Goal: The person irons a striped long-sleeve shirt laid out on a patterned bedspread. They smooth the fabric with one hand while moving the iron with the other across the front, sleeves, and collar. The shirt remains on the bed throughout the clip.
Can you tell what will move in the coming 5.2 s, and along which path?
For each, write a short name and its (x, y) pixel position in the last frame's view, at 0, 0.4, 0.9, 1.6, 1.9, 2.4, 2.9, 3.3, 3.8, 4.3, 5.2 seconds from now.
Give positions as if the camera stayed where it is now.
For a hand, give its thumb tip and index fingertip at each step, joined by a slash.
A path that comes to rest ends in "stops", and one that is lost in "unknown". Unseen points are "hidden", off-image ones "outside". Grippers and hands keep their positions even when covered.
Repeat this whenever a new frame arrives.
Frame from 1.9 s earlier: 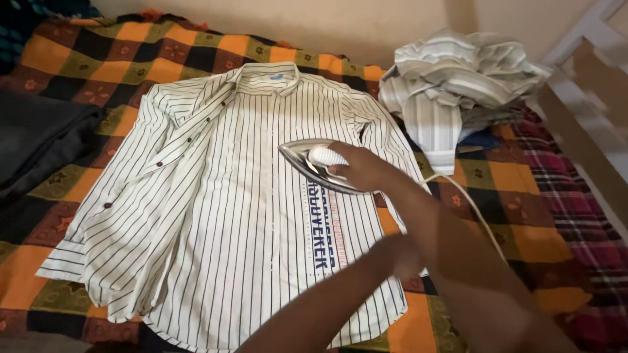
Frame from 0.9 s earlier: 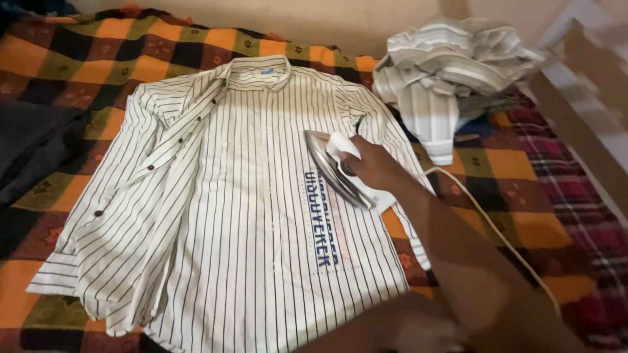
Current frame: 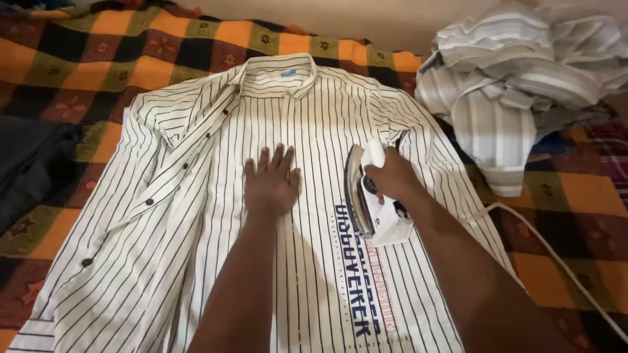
white clothes iron: (376, 194) (371, 180) (372, 163) (367, 150) (365, 147) (364, 135) (359, 123) (361, 125) (363, 117) (351, 114) (329, 106)
left hand: (295, 170)/(289, 146) (298, 156)/(288, 131) (297, 146)/(289, 124) (295, 143)/(287, 119) (295, 144)/(286, 120) (295, 143)/(285, 119) (295, 142)/(279, 116) stops
right hand: (367, 168)/(379, 153) (364, 153)/(376, 144) (362, 136)/(374, 133) (357, 123)/(370, 120) (355, 117)/(371, 117) (355, 105)/(366, 106) (352, 92)/(362, 91) (353, 97)/(360, 98) (356, 88)/(367, 88) (340, 89)/(342, 90) (314, 71)/(323, 83)

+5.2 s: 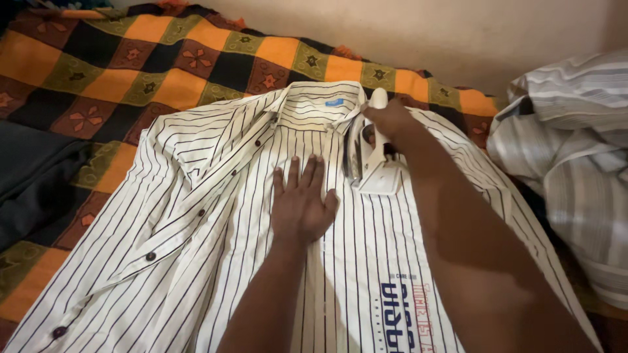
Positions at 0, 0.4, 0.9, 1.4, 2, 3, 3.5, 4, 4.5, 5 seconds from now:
white clothes iron: (373, 147) (366, 148) (372, 167) (371, 172) (387, 149) (393, 333) stops
white pinstriped long-sleeve shirt: (300, 261) (300, 261) (300, 261) (300, 261) (300, 261) (293, 265) (286, 262) (296, 263) (295, 265) (294, 274)
left hand: (331, 193)/(318, 159) (324, 194)/(316, 158) (326, 195)/(324, 161) (325, 195)/(322, 161) (326, 195)/(321, 162) (320, 184)/(313, 156) (320, 179)/(311, 150) (318, 178)/(309, 149) (315, 179)/(307, 151) (292, 196)/(292, 166)
right hand: (363, 109)/(371, 122) (359, 101)/(366, 120) (354, 124)/(366, 142) (350, 131)/(364, 141) (390, 125)/(402, 109) (428, 152)/(432, 161) (468, 136)/(475, 134) (368, 130)/(358, 116) (369, 124)/(359, 105) (419, 243)/(413, 223)

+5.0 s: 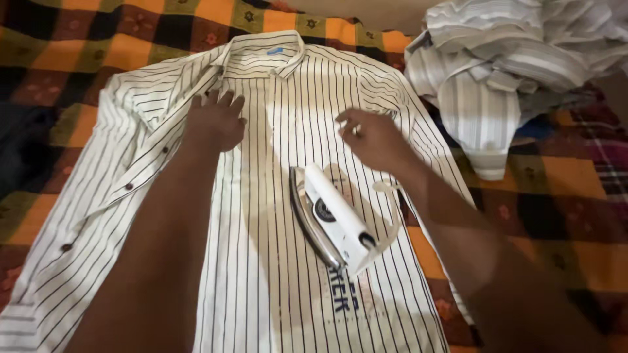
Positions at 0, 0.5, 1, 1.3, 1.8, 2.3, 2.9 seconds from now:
white clothes iron: (332, 218) (347, 234) (344, 203) (350, 181) (356, 153) (358, 127) (356, 108)
left hand: (242, 121)/(239, 96) (267, 202)/(267, 173) (271, 191)/(272, 160) (274, 179)/(275, 149) (280, 155)/(277, 126) (281, 124)/(277, 95) (281, 110)/(276, 76)
right hand: (342, 135)/(338, 123) (339, 224)/(346, 210) (342, 176)/(358, 176) (348, 153)/(363, 152) (353, 121)/(365, 122) (353, 95)/(365, 94) (350, 74)/(361, 73)

